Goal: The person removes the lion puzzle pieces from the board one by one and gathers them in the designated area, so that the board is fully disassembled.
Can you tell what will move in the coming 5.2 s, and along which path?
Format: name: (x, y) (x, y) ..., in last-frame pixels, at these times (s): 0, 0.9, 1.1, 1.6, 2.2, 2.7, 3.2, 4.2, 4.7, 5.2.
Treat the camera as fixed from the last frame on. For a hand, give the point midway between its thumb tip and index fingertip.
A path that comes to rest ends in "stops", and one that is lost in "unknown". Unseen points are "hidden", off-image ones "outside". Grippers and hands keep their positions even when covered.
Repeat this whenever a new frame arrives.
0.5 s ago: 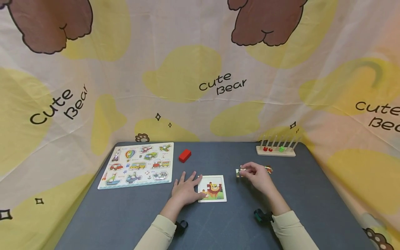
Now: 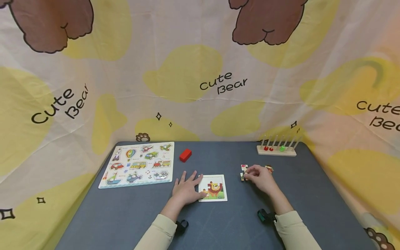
jigsaw piece with lion's face and mane: (213, 187) (213, 187) (213, 187) (213, 187) (213, 187) (213, 187) (212, 187) (212, 186) (211, 183) (222, 178)
right hand: (243, 175) (246, 175) (245, 172) (236, 170) (223, 175) (214, 179) (209, 183) (207, 185) (208, 182) (218, 175)

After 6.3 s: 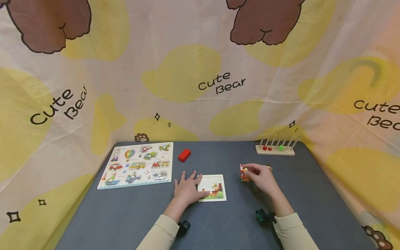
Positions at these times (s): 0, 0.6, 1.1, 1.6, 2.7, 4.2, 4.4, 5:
jigsaw piece with lion's face and mane: (244, 174) (251, 176) (256, 176) (257, 177) hidden (257, 178) stops
right hand: (241, 170) (249, 170) (256, 175) (256, 176) (235, 172) (214, 187) (214, 188) (212, 184)

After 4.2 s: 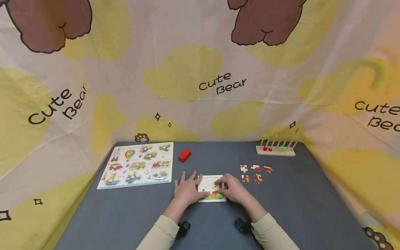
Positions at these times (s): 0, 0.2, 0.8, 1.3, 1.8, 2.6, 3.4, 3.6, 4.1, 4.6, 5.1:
jigsaw piece with mane edge and yellow tabs: (218, 187) (218, 187) (217, 184) (223, 177) (234, 172) (264, 171) (269, 179) stops
right hand: (214, 188) (214, 188) (213, 185) (218, 178) (232, 172) (263, 169) (270, 177) (270, 178) (267, 171) (253, 172) (242, 174)

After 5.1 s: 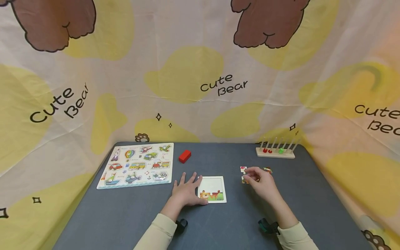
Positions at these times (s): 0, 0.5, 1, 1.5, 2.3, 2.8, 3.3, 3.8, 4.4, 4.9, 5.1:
corner jigsaw piece with yellow lion cub: (204, 195) (204, 195) (204, 195) (204, 195) (205, 195) (205, 195) (206, 193) (221, 187) (236, 186) (245, 187) (247, 189)
right hand: (242, 175) (232, 179) (220, 183) (209, 188) (204, 196) (204, 195) (204, 190) (218, 183) (234, 182) (243, 184) (245, 186)

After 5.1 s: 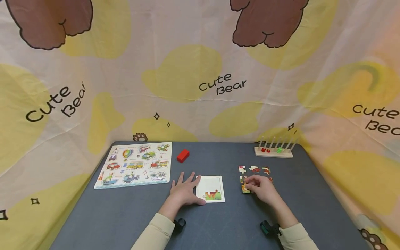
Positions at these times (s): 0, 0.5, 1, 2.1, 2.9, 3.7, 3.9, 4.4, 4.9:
jigsaw piece with lion's body and grass: (211, 197) (211, 197) (211, 197) (211, 197) (211, 197) (210, 196) (210, 196) (211, 190) (232, 185)
right hand: (243, 185) (245, 188) (244, 186) (224, 182) (207, 189) (207, 198) (207, 198) (208, 191) (229, 184)

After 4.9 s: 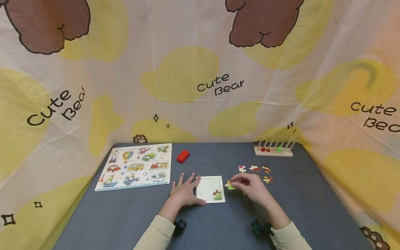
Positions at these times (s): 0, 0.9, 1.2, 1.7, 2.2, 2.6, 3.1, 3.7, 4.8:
jigsaw piece with lion's body and grass: (231, 185) (252, 186) (256, 187) (258, 189) stops
right hand: (229, 184) (251, 183) (255, 184) (258, 187) (258, 186) (252, 179) (240, 178) (228, 183) (214, 195)

